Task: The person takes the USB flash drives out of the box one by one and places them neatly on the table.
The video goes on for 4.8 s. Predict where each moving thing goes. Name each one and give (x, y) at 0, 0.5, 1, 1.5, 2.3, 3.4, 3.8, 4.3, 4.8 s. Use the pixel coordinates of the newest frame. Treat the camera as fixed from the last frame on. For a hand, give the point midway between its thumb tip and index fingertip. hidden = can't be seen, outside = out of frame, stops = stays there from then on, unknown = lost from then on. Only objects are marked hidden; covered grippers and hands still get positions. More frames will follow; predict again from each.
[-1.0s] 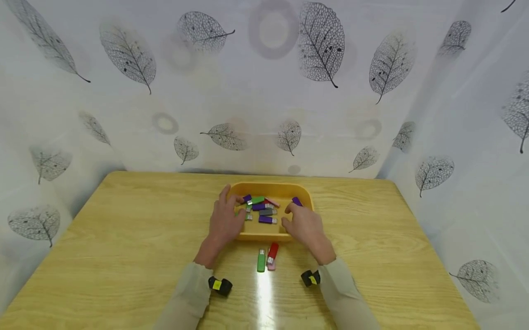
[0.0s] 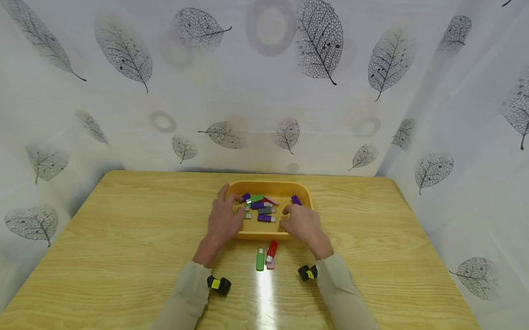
right hand: (282, 220) (283, 217) (283, 216) (283, 206) (286, 213) (288, 212) (286, 213) stops

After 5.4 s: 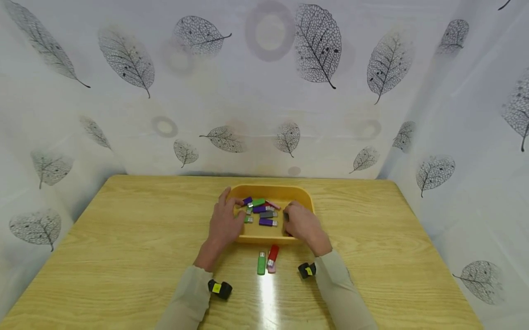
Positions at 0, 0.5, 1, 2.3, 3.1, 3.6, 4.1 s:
gray USB flash drive: (286, 217) (285, 217) (286, 218) (285, 215) (273, 231) (263, 243) hidden
right hand: (286, 222) (280, 218) (279, 220) (279, 217) (265, 235) (258, 246) (258, 269)

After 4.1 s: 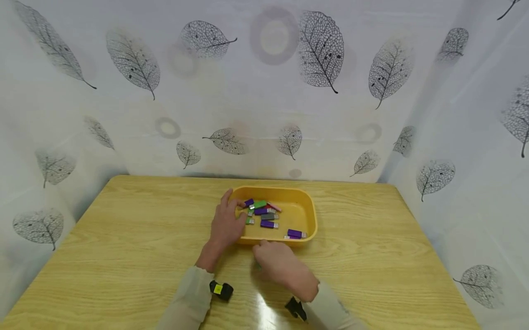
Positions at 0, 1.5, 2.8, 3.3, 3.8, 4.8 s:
right hand: (259, 270) (276, 270) (271, 266) (269, 259) stops

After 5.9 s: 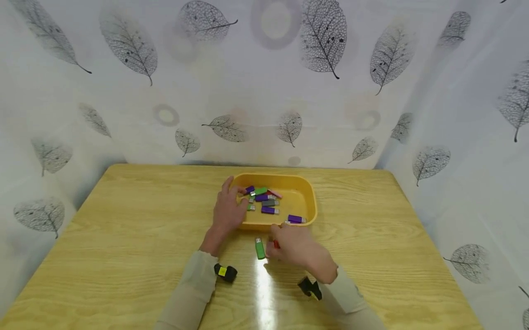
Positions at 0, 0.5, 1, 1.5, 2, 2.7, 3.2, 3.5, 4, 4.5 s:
pink USB flash drive: (275, 194) (275, 194) (275, 194) (275, 194) (275, 192) (276, 195) (279, 202) (281, 203) (281, 205) (284, 207)
right hand: (272, 244) (288, 207) (288, 203) (280, 204) (280, 206) (283, 206) (282, 206) (283, 206) (279, 204) (282, 213)

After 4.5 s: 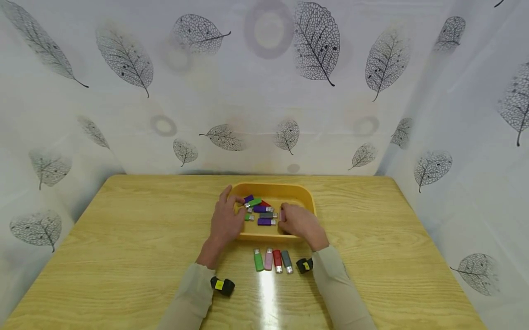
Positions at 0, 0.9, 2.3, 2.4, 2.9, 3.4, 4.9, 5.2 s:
pink USB flash drive: (282, 215) (282, 217) (243, 245) (241, 248) (232, 267) hidden hidden hidden
right hand: (281, 221) (281, 220) (242, 247) (240, 250) (234, 265) (236, 279) (254, 299) (265, 313)

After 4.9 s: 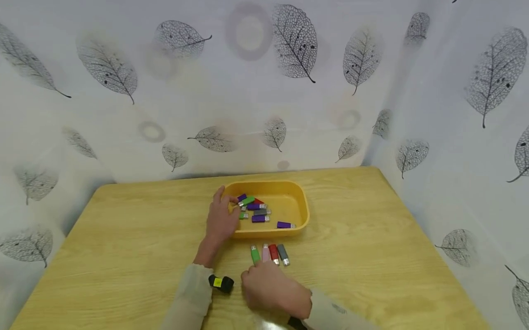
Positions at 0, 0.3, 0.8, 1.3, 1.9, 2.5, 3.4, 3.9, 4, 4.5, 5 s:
right hand: (251, 294) (262, 305) (286, 294) (298, 286) (298, 278) (291, 229) (269, 201) (267, 208) (266, 209) stops

